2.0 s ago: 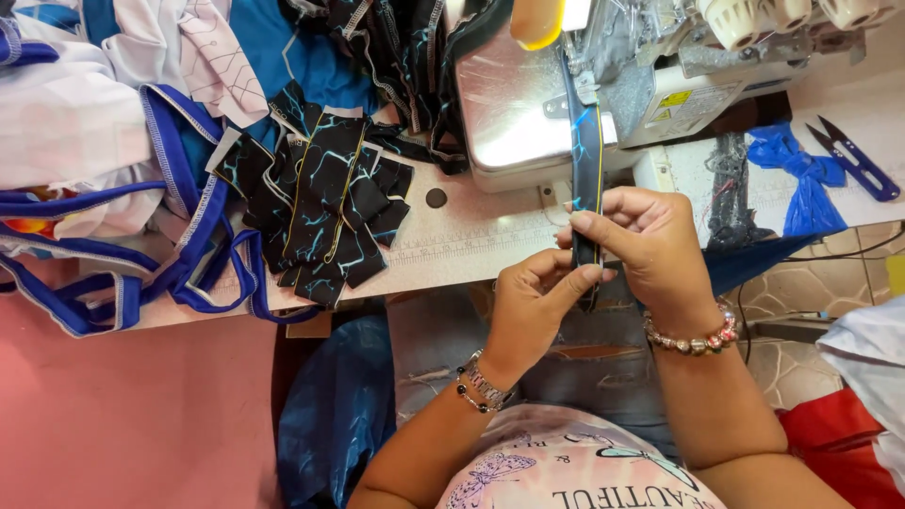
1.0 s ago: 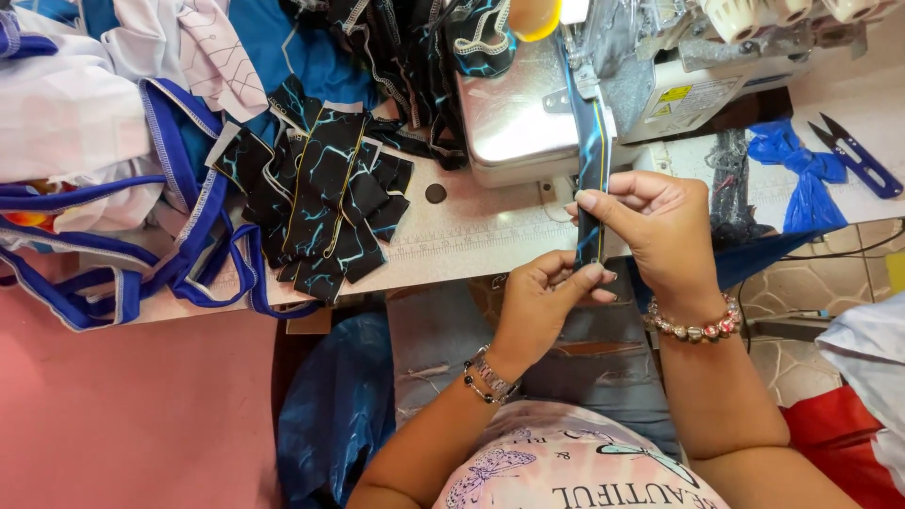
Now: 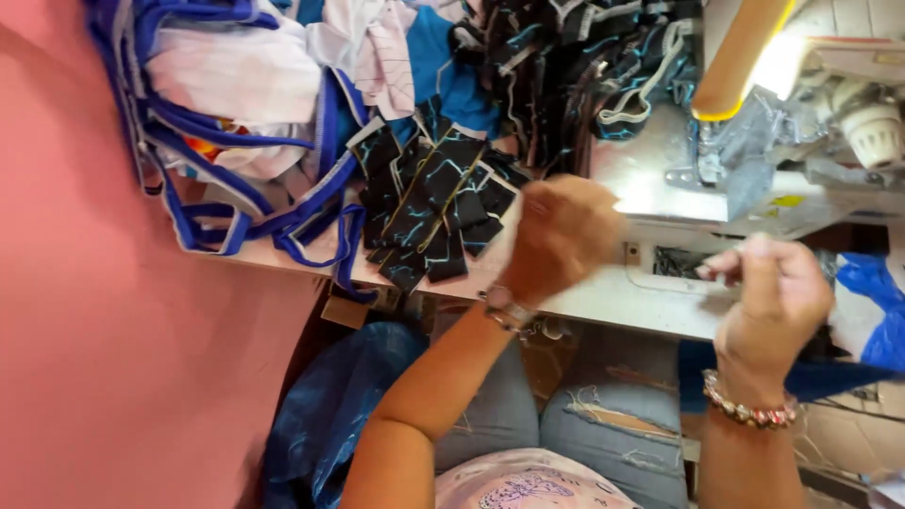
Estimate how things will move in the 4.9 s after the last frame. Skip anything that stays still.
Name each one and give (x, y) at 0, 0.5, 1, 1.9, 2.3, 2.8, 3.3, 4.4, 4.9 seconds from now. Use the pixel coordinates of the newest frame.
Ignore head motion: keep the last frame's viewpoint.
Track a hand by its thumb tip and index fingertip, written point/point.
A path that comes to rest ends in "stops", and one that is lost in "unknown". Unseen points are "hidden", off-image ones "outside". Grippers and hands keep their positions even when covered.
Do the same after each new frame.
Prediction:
black fabric strip with blue lightning print: (431, 191) (478, 188) (712, 316) (611, 321) (630, 321) (654, 304) (685, 260) (689, 253) (680, 271)
left hand: (613, 213)/(608, 190) (554, 219)/(575, 201) (557, 344)/(560, 319) (607, 299)/(588, 266) (629, 331)/(618, 312) (664, 312)/(640, 240) (712, 199)/(721, 134) (667, 312)/(644, 274) (672, 326)/(679, 330)
right hand: (752, 241)/(740, 255) (638, 311)/(666, 254) (771, 340)/(816, 322) (627, 328)/(631, 317) (624, 341)/(636, 338) (618, 319)/(623, 316) (664, 261)/(666, 267) (674, 231)/(680, 230) (711, 253)/(675, 268)

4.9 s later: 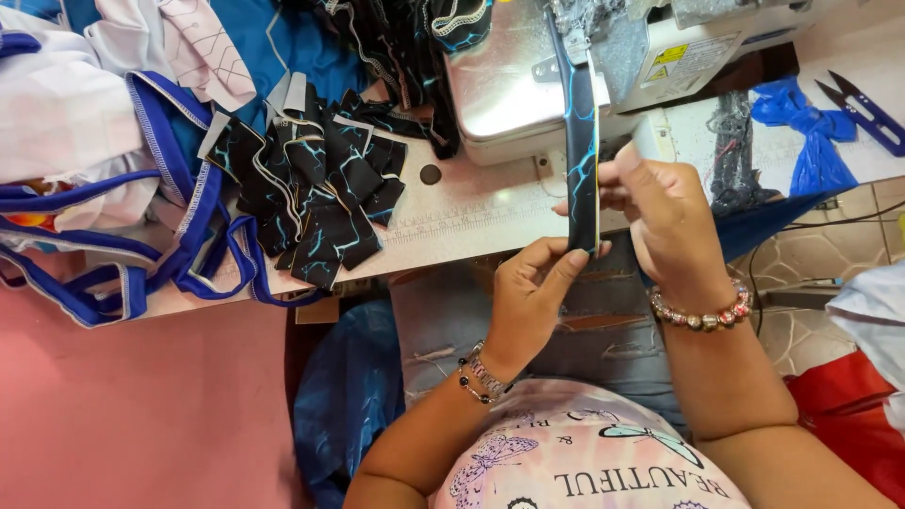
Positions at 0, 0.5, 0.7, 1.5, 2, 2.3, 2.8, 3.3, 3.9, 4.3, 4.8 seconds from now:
black fabric strip with blue lightning print: (583, 184) (586, 171) (584, 169) (583, 169) (579, 165) (582, 167) (580, 165) (581, 144) (581, 121) hidden hidden
left hand: (589, 246)/(599, 246) (587, 238)/(612, 249) (585, 232)/(609, 244) (586, 238)/(608, 243) (583, 235)/(581, 233) (584, 239)/(589, 238) (594, 242)/(600, 238) (581, 230)/(594, 226) (578, 214)/(574, 205) (519, 167)/(528, 155) (363, 108)/(356, 94)
right hand: (606, 156)/(578, 182) (564, 185)/(570, 190) (558, 178)/(564, 182) (556, 183)/(558, 181) (556, 179)/(558, 174) (608, 151)/(570, 180) (558, 185)/(562, 183) (562, 160)/(562, 173) (571, 167)/(575, 162) (601, 131)/(597, 140) (556, 236)/(567, 171)

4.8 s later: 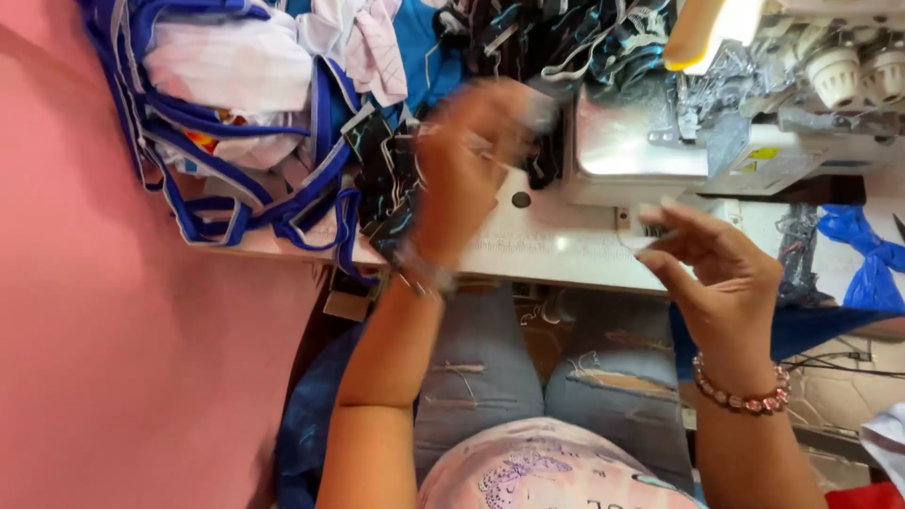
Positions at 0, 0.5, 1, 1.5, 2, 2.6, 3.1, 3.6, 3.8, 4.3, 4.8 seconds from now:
black fabric strip with blue lightning print: (534, 120) (666, 407) (596, 323) (598, 308) (635, 274) (650, 262) (649, 247) (662, 252) (664, 254) (657, 245) (659, 233)
left hand: (524, 116)/(527, 104) (579, 422)/(595, 414) (616, 255)/(616, 229) (665, 238)/(665, 210) (693, 151)/(710, 111) (704, 156)/(685, 139) (657, 273)/(661, 273) (660, 283)/(674, 289) (663, 300)/(666, 300) (644, 276)/(666, 281) (647, 272)/(646, 272)
right hand: (642, 257)/(666, 207) outside (621, 258)/(633, 257) (622, 253)/(634, 250) (663, 215)/(657, 220) (683, 203)/(681, 203) (685, 189)/(674, 198) (659, 210)/(655, 215) (650, 225)/(649, 222) (645, 219)/(643, 210) (679, 196)/(657, 200)

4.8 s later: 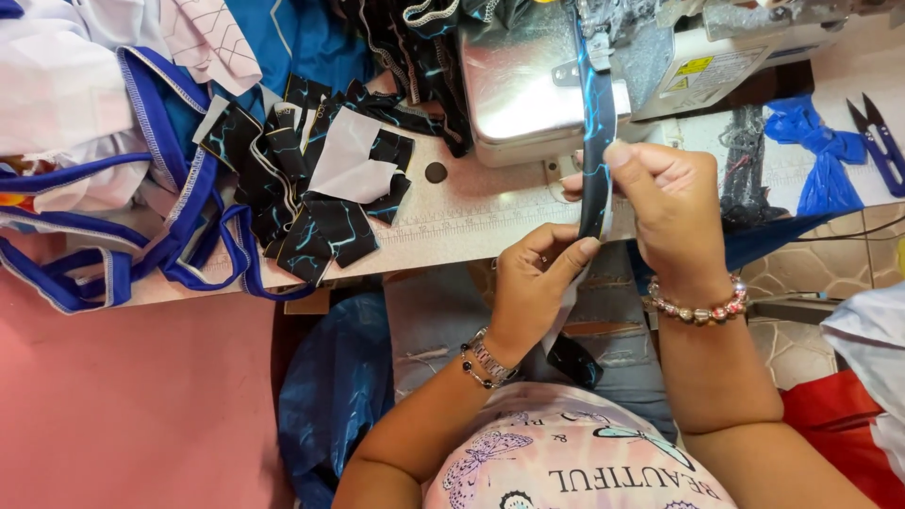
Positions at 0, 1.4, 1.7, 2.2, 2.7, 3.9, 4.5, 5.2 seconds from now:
black fabric strip with blue lightning print: (595, 191) (598, 180) (601, 181) (599, 166) (601, 139) hidden hidden hidden
black fabric strip with blue lightning print: (351, 158) (351, 158) (351, 158) (351, 158) (351, 158) (345, 149) (611, 272) (563, 235)
left hand: (590, 237)/(590, 236) (591, 246)/(611, 253) (605, 249)/(611, 249) (594, 244)/(603, 234) (594, 230)/(600, 224) (366, 190)/(355, 186) (557, 370)/(548, 366) (569, 237)/(564, 217)
right hand: (610, 145)/(586, 152) (578, 179)/(576, 169) (609, 153)/(580, 161) (577, 184)/(576, 172) (575, 158)/(579, 159) (611, 179)/(601, 184) unknown

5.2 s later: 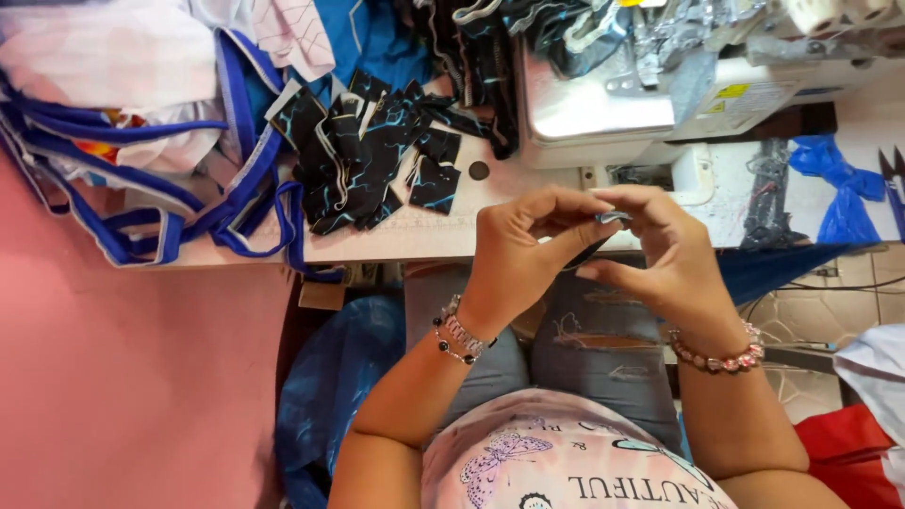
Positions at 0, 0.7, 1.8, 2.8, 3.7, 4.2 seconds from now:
black fabric strip with blue lightning print: (600, 233) (638, 174) (650, 184) (646, 160) (628, 186) (629, 186)
blue-handled thread snips: (895, 188) (895, 188) (895, 188) outside outside outside
left hand: (612, 227)/(609, 208) (655, 111)/(657, 99) (666, 102)/(654, 88) (615, 220)/(634, 208) (620, 244)/(640, 262) (615, 245)/(634, 248)
right hand: (585, 263)/(598, 208) (617, 185)/(620, 186) (631, 169)/(638, 169) outside (608, 208)/(615, 196) (621, 179)/(633, 171)

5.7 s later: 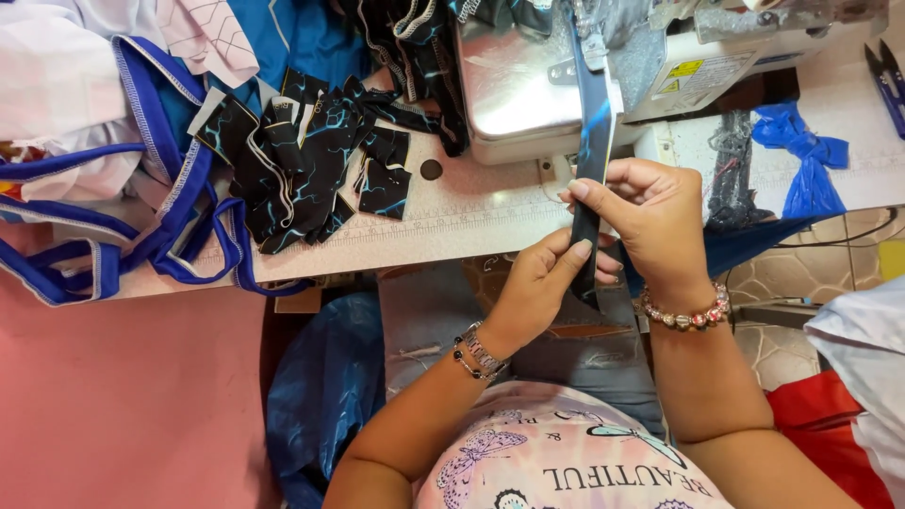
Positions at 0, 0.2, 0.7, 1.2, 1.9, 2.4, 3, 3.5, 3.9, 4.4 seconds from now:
black fabric strip with blue lightning print: (591, 177) (591, 171) (594, 175) (594, 133) hidden hidden hidden hidden hidden hidden
black fabric strip with blue lightning print: (383, 178) (383, 178) (383, 178) (383, 178) (375, 124) (504, 246) (546, 256) (566, 223) (576, 214) (592, 183)
left hand: (589, 242)/(608, 248) (585, 243)/(594, 235) (598, 255)/(599, 250) (581, 218)/(588, 216) (405, 115)/(392, 102) (501, 237)/(491, 221) (525, 266)/(495, 203) (580, 247)/(543, 130) (604, 154)/(610, 60) (615, 85)/(611, 10)
right hand: (564, 189)/(570, 183) (574, 178)/(578, 172) (573, 205)/(580, 200) (577, 182)/(581, 173) (669, 136)/(674, 141) (509, 239)/(514, 216) (559, 268)/(557, 248) (568, 238)/(564, 239) (569, 206)/(575, 226) (579, 172)/(578, 182)

